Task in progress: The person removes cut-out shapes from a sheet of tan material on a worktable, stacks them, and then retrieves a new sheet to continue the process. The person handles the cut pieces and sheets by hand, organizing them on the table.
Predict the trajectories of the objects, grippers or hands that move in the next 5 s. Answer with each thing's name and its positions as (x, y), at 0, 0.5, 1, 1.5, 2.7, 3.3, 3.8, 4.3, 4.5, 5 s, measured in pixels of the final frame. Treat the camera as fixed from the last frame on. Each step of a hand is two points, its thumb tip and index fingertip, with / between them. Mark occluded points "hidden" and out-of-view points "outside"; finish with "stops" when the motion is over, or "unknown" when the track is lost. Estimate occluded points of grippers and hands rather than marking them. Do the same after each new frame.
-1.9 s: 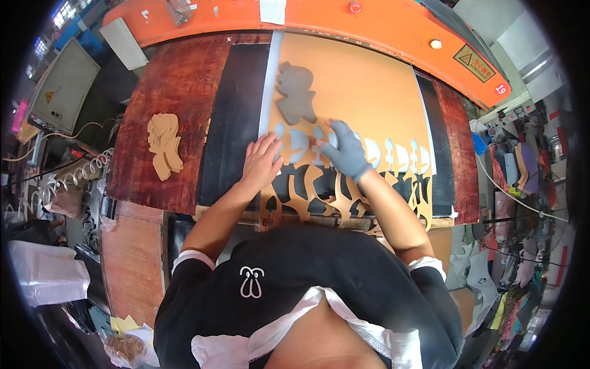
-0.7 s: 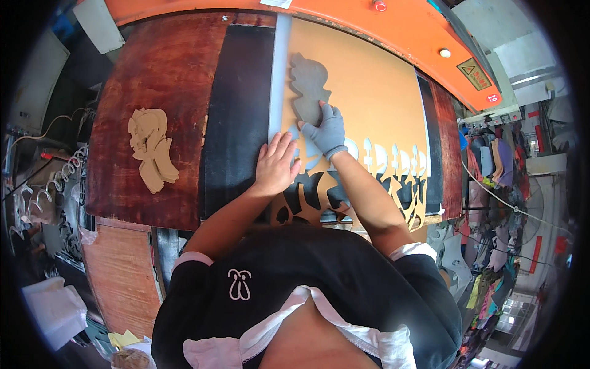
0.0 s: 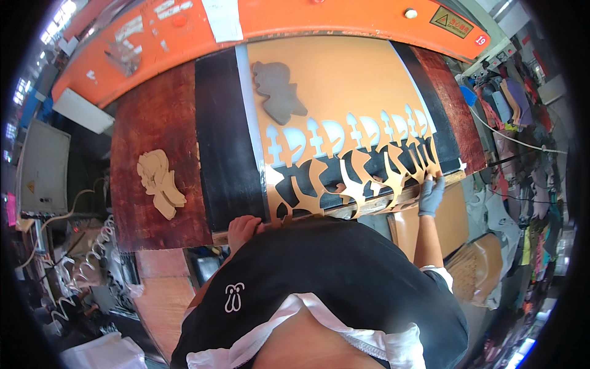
grey metal cutting die: (278, 92) (278, 92) (278, 92) (278, 92) (278, 92) (278, 92) (278, 92) (306, 198) (332, 185) (343, 207)
tan sheet with cut-outs: (339, 111) (347, 121) (359, 171) (359, 171) (374, 224) (374, 238) stops
red wooden sliding table with black mat: (290, 129) (303, 123) (298, 143) (307, 148) (330, 195) (334, 212) (328, 226) stops
left hand: (261, 224)/(258, 219) (249, 206)/(244, 214) (235, 192)/(231, 201) (225, 189)/(222, 195) (288, 289)/(283, 295) (307, 311)/(303, 310) (296, 286)/(290, 284) (301, 255)/(297, 245) (303, 256)/(299, 246) (300, 259)/(296, 249)
right hand: (426, 175)/(434, 170) (398, 161)/(405, 156) (442, 99)/(436, 98) (412, 128)/(414, 132) (438, 220)/(438, 224) (440, 248)/(441, 247) (419, 244)/(428, 228) (319, 262)/(333, 237) (352, 246)/(348, 229) (347, 252)/(359, 228)

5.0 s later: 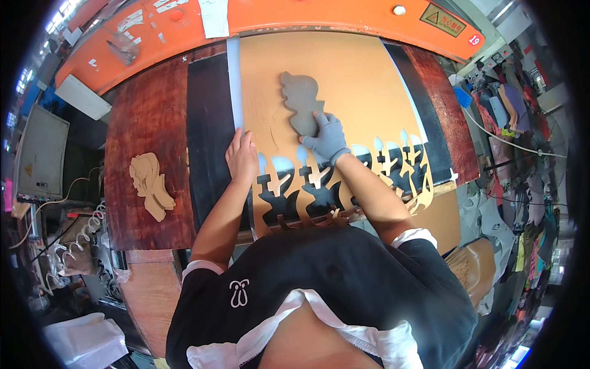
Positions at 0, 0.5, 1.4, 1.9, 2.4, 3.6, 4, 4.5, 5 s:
grey metal cutting die: (302, 103) (302, 103) (301, 107) (301, 107) (301, 107) (301, 107) (301, 107) (301, 107) (305, 84)
tan sheet with cut-outs: (327, 127) (327, 127) (327, 127) (327, 127) (332, 131) (330, 167) (323, 134) (318, 119) (318, 119)
red wooden sliding table with black mat: (289, 134) (289, 134) (289, 134) (294, 132) (311, 136) (322, 147) (313, 148) (297, 128) (294, 124)
left hand: (252, 145)/(249, 132) (296, 158)/(296, 142) (295, 158)/(294, 142) (254, 208)/(248, 195) (243, 208)/(238, 212) (224, 190)/(217, 201) (236, 200)/(231, 210) (243, 191)/(235, 188) (283, 137)/(278, 122)
right hand: (304, 138)/(316, 113) (303, 139)/(318, 114) (352, 123)/(351, 121) (423, 181)/(430, 180) (409, 164)/(419, 159) (405, 149)/(404, 149) (418, 153)/(417, 156) (376, 123)/(383, 112) (314, 109)/(318, 100)

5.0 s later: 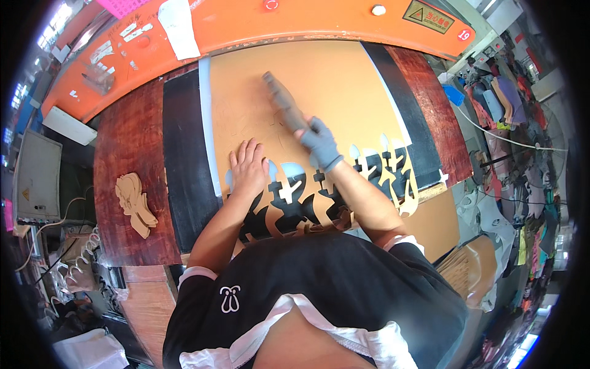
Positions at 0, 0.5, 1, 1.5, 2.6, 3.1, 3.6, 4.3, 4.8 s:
grey metal cutting die: (286, 104) (315, 112) (313, 111) (313, 110) (344, 246) stops
tan sheet with cut-outs: (304, 134) (304, 134) (304, 134) (304, 134) (306, 133) (311, 158) (316, 215) (312, 206) (327, 256)
red wooden sliding table with black mat: (275, 146) (275, 146) (275, 146) (275, 146) (287, 148) (277, 163) (282, 197) (283, 200) (287, 269)
left hand: (266, 162)/(260, 146) (263, 162)/(258, 145) (264, 161)/(258, 144) (264, 160)/(258, 143) (227, 230)/(224, 231) (226, 223)/(224, 232) (225, 228)/(223, 232) (232, 241)/(229, 242) (265, 317)/(263, 319)
right hand: (297, 134)/(302, 120) (315, 146)/(327, 123) (318, 137)/(328, 122) (314, 147)/(328, 122) (420, 180)/(424, 178) (417, 114)/(415, 110) (413, 147)/(413, 142) (414, 171)/(412, 167) (430, 228)/(429, 225)

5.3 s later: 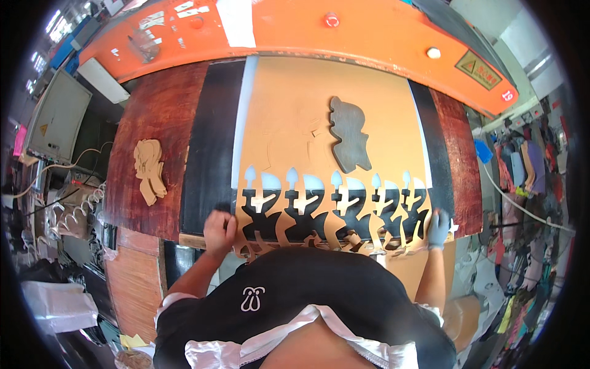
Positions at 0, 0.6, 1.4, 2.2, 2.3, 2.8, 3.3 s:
red wooden sliding table with black mat: (300, 152) (279, 147) stops
left hand: (236, 217)/(231, 218) (302, 172)/(299, 150) (248, 192)/(235, 178) (235, 194)/(234, 193) stops
right hand: (432, 211)/(434, 209) (376, 161)/(386, 148) (380, 153)/(388, 143) (378, 158)/(387, 147) stops

